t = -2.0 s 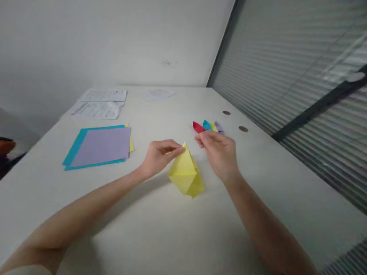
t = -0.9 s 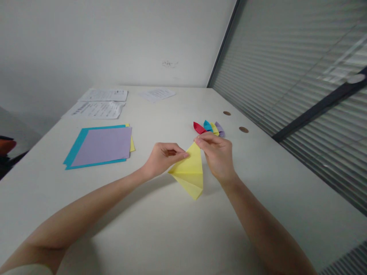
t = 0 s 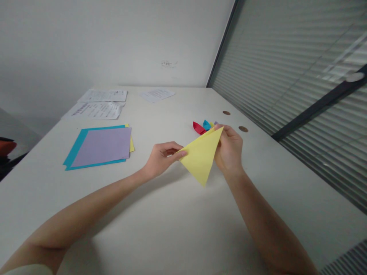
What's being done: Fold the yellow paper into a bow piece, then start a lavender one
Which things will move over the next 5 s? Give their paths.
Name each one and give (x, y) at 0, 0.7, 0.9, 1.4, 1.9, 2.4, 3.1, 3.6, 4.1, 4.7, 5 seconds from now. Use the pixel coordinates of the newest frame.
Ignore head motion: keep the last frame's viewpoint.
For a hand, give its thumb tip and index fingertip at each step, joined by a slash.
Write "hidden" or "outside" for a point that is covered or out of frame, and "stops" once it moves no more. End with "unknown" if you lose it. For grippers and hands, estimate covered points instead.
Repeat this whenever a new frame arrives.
yellow folded origami paper: (201, 154) (196, 154) (194, 154) (193, 155) (184, 161) (184, 166) (182, 164) (201, 140) (178, 138) (184, 136) (185, 136)
left hand: (188, 154)/(187, 153) (184, 147)/(182, 150) (183, 146)/(181, 149) (183, 147)/(183, 148) (184, 148)/(182, 151) (184, 149)/(182, 153) (181, 148)/(180, 151) (175, 144)/(171, 147) (173, 137)/(177, 139) (175, 138)/(177, 139) (170, 134)/(172, 134)
right hand: (223, 122)/(212, 130) (209, 127)/(209, 131) (209, 128)/(209, 131) (206, 130)/(207, 134) (193, 139)/(195, 144) (187, 143)/(189, 148) (193, 137)/(193, 137) (216, 125)/(218, 129) (179, 165)/(176, 163) (187, 141)/(189, 144) (187, 141)/(189, 142)

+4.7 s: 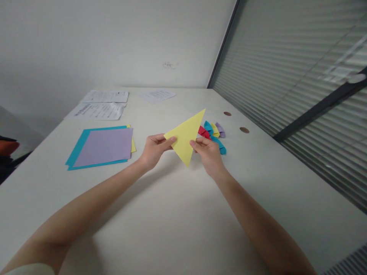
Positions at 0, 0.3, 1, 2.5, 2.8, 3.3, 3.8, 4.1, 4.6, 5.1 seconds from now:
yellow folded origami paper: (185, 137) (187, 137) (190, 142) (191, 151) (188, 151) (186, 146) (187, 144) (186, 142) (184, 146) (184, 148)
left hand: (176, 138)/(178, 139) (172, 134)/(173, 134) (178, 142)/(179, 140) (183, 153)/(189, 150) (182, 149)/(185, 147) (172, 139)/(172, 138) (171, 138)/(171, 136) (171, 137)/(170, 135) (173, 139)/(173, 138) (173, 138)/(173, 138)
right hand: (188, 141)/(191, 144) (189, 141)/(190, 142) (203, 138)/(205, 136) (189, 149)/(186, 152) (194, 147)/(191, 150) (210, 139)/(211, 140) (218, 133)/(217, 135) (223, 131)/(218, 127) (209, 135)/(208, 136) (209, 134)/(209, 137)

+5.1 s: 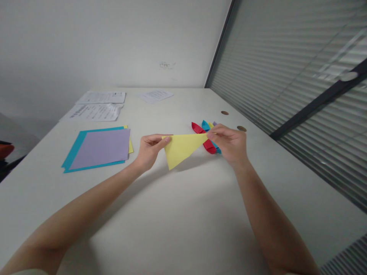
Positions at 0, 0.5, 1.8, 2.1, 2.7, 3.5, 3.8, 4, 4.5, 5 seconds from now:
yellow folded origami paper: (182, 147) (178, 147) (170, 150) (170, 149) (174, 146) (178, 161) (182, 157) (183, 155) (178, 155) (177, 157)
left hand: (170, 138)/(171, 138) (170, 135)/(171, 137) (166, 133)/(166, 137) (167, 133)/(167, 137) (168, 134)/(168, 133) (179, 145)/(177, 149) (183, 155)/(180, 156) (181, 150)/(178, 157) (178, 145)/(179, 144) (180, 147)/(179, 147)
right hand: (207, 133)/(206, 137) (203, 133)/(202, 136) (201, 140)/(201, 145) (207, 134)/(205, 137) (198, 143)/(200, 145) (189, 148)/(189, 150) (189, 147)/(189, 152) (191, 146)/(192, 151) (186, 149)/(186, 154) (182, 151)/(183, 153)

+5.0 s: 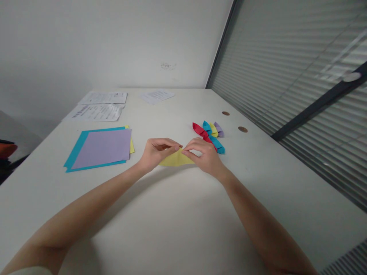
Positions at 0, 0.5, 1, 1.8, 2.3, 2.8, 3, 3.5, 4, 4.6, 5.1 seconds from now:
yellow folded origami paper: (178, 158) (179, 161) (187, 161) (179, 139) (177, 138) (177, 139) (177, 140) (180, 153) (182, 156) (178, 156) (181, 156)
left hand: (180, 148)/(179, 148) (183, 153)/(179, 154) (184, 156)/(175, 159) (178, 144)/(181, 147) (180, 148)/(179, 147) (180, 150)/(179, 149) (179, 150)/(178, 150) (176, 152)/(171, 137) (179, 164)/(182, 157) (178, 164)/(172, 148) (178, 165)/(180, 157)
right hand: (182, 152)/(183, 154) (184, 151)/(185, 154) (190, 144)/(190, 147) (180, 157)/(177, 158) (182, 145)/(184, 148) (194, 137)/(199, 144) (209, 129)/(210, 134) (188, 150)/(187, 150) (185, 157)/(185, 154) (183, 171)/(181, 162) (187, 170)/(184, 162)

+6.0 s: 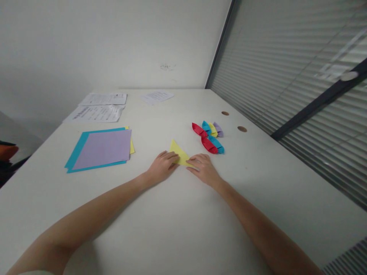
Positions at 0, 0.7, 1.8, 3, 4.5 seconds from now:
yellow folded origami paper: (179, 155) (180, 156) (181, 159) (185, 162) (188, 163)
left hand: (178, 164)/(181, 159) (176, 163)/(180, 161) (181, 173)/(181, 164) (183, 175)/(184, 169) (190, 185)/(189, 170)
right hand: (187, 168)/(185, 164) (192, 163)/(187, 160) (190, 164)/(186, 161) (188, 168)/(184, 168) (188, 163)/(187, 167)

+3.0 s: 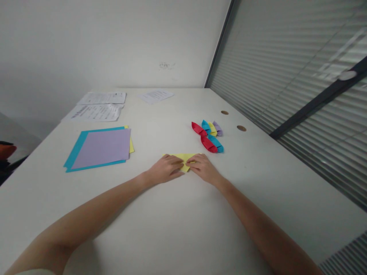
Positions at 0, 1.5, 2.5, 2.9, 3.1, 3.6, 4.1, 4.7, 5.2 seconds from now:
left hand: (183, 174)/(184, 168) (190, 184)/(189, 169) (179, 165)/(180, 162) (180, 167)/(183, 158) (182, 168)/(183, 160) (183, 174)/(185, 171) (183, 173)/(187, 164) (186, 177)/(188, 165) (189, 182)/(188, 170)
right hand: (188, 167)/(184, 167) (187, 162)/(187, 166) (190, 160)/(190, 162) (190, 158)/(189, 160) (190, 158)/(189, 161) (190, 157)/(190, 159) (189, 164)/(190, 162) (191, 169)/(188, 168) (193, 159)/(191, 161)

